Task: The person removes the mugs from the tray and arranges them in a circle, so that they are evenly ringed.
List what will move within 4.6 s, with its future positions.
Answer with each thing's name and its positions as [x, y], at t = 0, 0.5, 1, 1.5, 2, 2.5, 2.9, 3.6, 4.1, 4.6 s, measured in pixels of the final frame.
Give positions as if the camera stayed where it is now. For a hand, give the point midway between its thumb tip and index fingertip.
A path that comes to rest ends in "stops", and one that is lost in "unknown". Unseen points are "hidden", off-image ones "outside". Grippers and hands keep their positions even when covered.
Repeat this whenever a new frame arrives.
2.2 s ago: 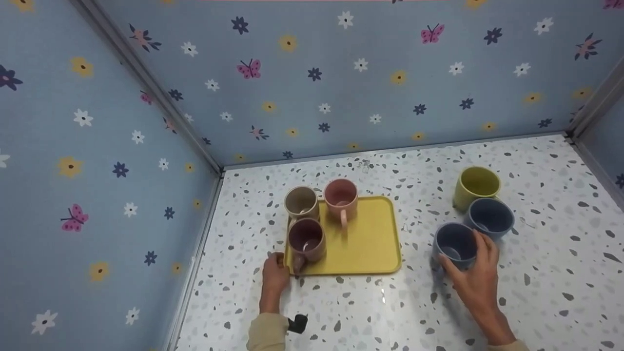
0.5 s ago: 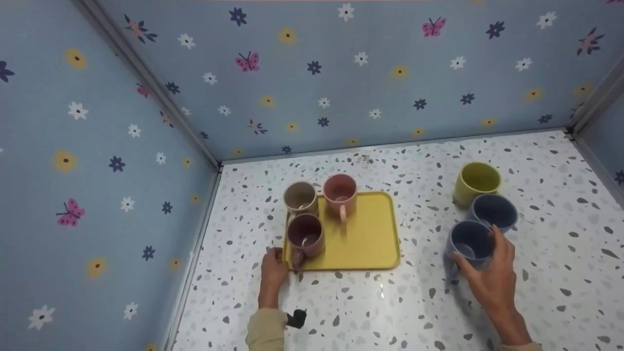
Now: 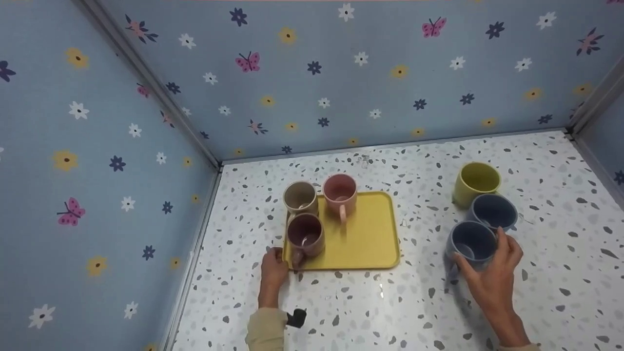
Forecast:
right hand: [470, 238] [470, 238] [468, 236] [457, 224] [414, 215] [381, 208] [357, 213] [322, 222] [313, 222] [303, 225]

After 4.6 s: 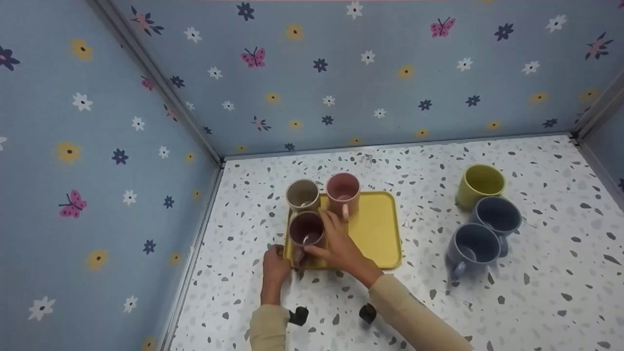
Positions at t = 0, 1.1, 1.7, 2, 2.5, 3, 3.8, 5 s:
dark mauve mug: [307, 235] [311, 237] [326, 238] [343, 235] [372, 234] [392, 231] [415, 229] [419, 234]
right hand: [305, 223] [303, 228] [322, 229] [337, 226] [367, 224] [387, 222] [408, 220] [415, 225]

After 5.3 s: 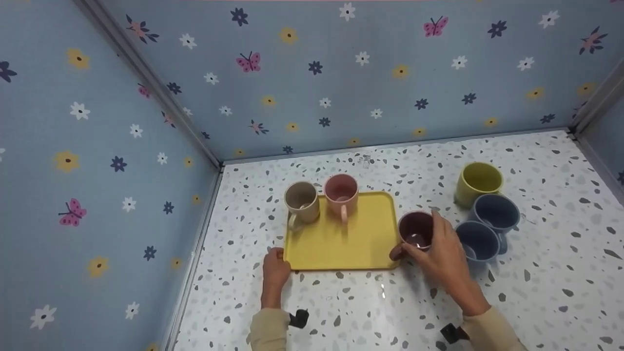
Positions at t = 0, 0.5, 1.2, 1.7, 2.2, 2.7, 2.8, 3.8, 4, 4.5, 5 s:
right hand: [411, 223] [417, 225] [423, 226] [422, 226] [422, 226] [415, 216] [413, 214] [358, 189] [352, 187] [340, 184] [336, 181]

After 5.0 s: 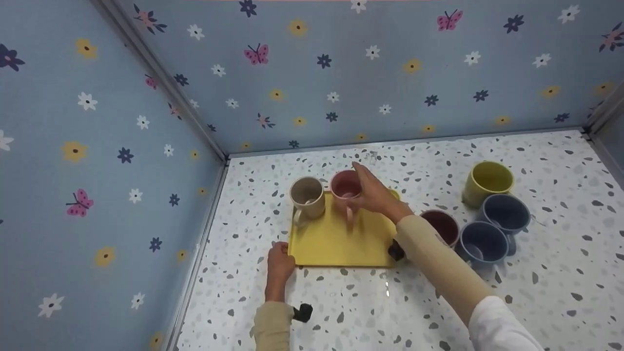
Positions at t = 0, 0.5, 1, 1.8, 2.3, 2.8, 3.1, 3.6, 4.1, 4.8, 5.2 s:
pink mug: [346, 190] [348, 191] [352, 195] [381, 186] [395, 188] [406, 190] [412, 191] [417, 193] stops
right hand: [342, 177] [339, 182] [346, 184] [376, 173] [390, 175] [402, 177] [406, 180] [413, 182] [414, 187] stops

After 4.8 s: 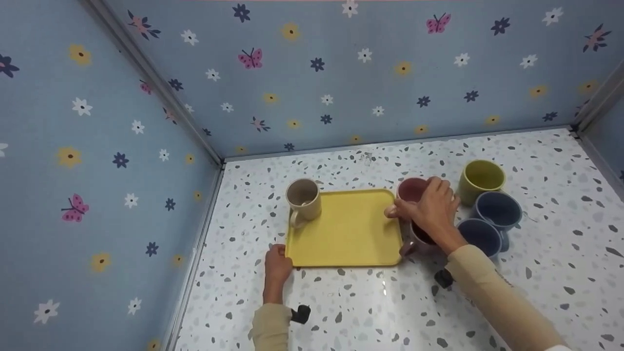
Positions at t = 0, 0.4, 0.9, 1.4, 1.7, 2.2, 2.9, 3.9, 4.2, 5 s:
right hand: [407, 188] [405, 187] [406, 184] [405, 183] [405, 181] [416, 178] [408, 164] [323, 173] [310, 182] [297, 187]

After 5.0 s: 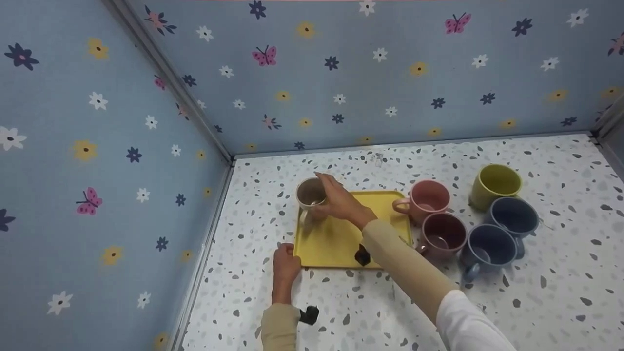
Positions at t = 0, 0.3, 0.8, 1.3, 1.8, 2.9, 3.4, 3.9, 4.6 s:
beige mug: [312, 198] [311, 198] [311, 198] [313, 199] [322, 197] [371, 166] [393, 160] [415, 160] [439, 165]
right hand: [308, 186] [305, 184] [304, 185] [306, 188] [314, 185] [363, 154] [387, 147] [408, 146] [433, 150]

